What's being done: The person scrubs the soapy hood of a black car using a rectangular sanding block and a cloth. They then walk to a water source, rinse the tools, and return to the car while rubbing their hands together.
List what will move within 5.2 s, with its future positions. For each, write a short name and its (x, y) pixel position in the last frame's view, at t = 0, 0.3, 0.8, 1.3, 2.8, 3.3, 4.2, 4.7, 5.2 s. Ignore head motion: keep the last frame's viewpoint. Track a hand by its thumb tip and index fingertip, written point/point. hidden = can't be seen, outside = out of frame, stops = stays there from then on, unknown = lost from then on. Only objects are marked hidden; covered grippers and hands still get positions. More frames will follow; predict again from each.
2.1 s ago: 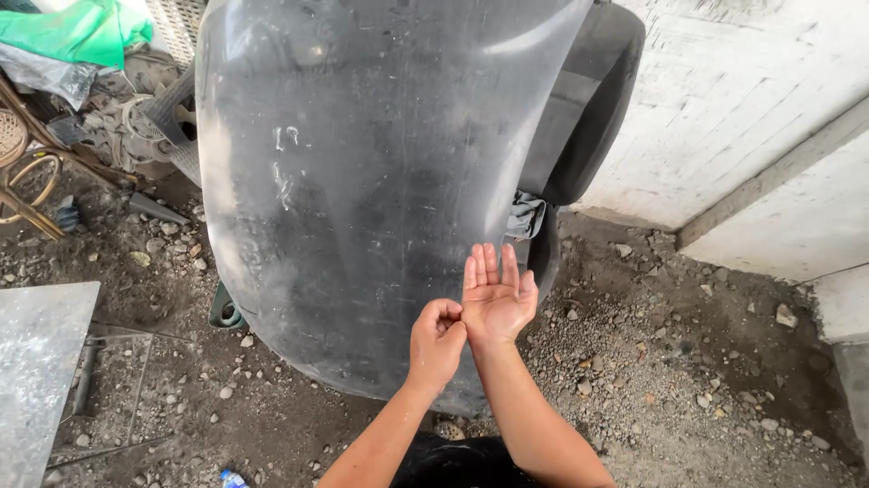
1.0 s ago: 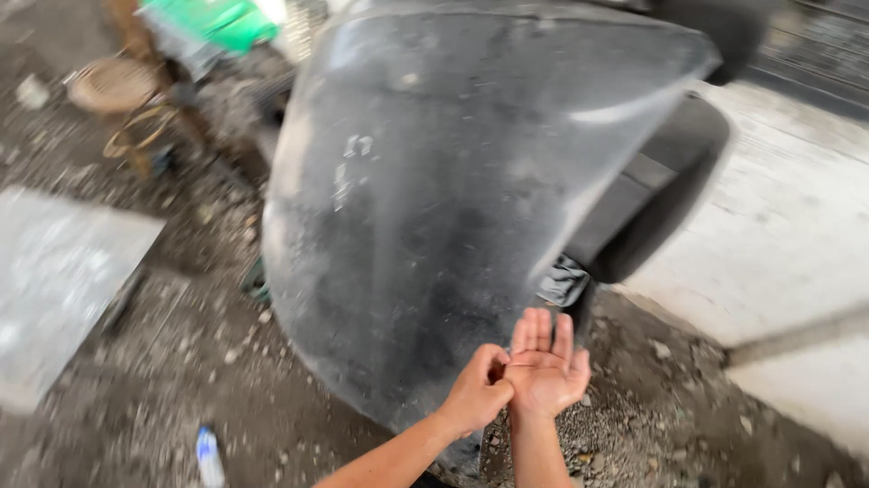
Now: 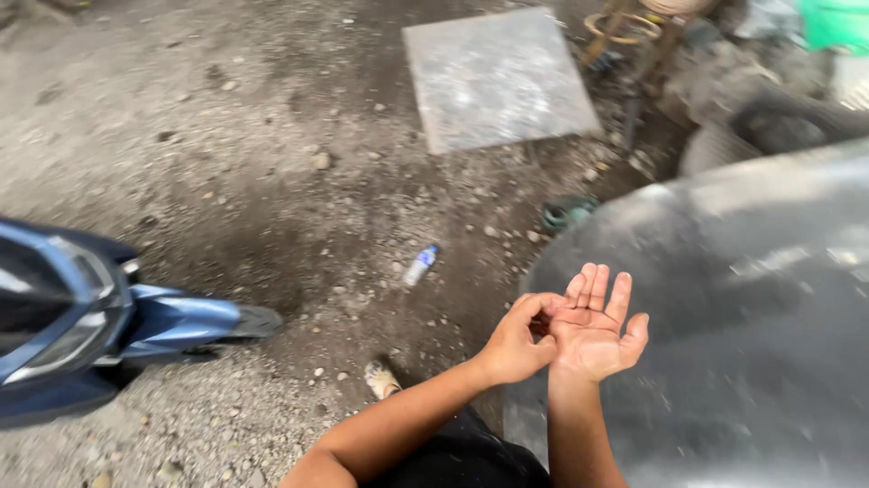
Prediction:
left hand: (551, 339)/(563, 305) (434, 249)/(432, 217) (320, 143)/(309, 116) outside outside outside outside outside outside
right hand: (646, 315)/(621, 275) (502, 194)/(476, 168) (364, 85)/(339, 70) outside outside outside outside outside outside

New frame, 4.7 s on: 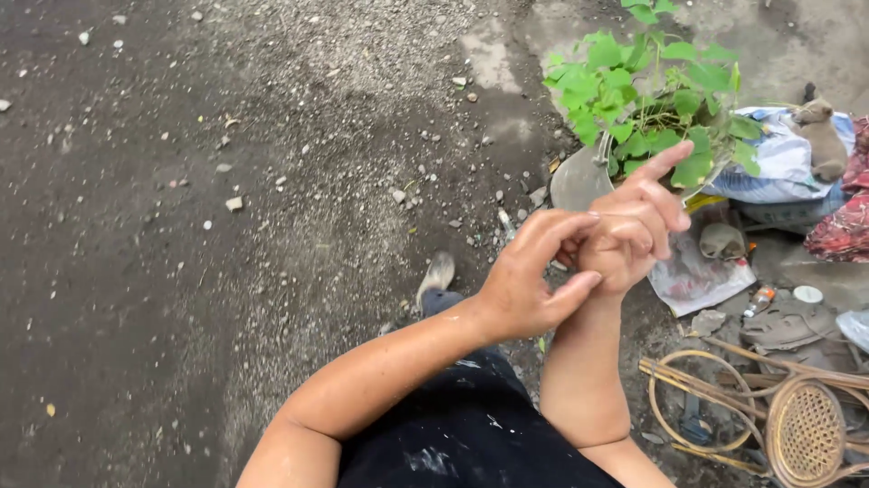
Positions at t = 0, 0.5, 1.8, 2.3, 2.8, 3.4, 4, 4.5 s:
left hand: (595, 275)/(595, 217) (622, 38)/outside outside outside outside outside outside outside
right hand: (682, 201)/(686, 155) (726, 17)/outside outside outside outside outside outside outside

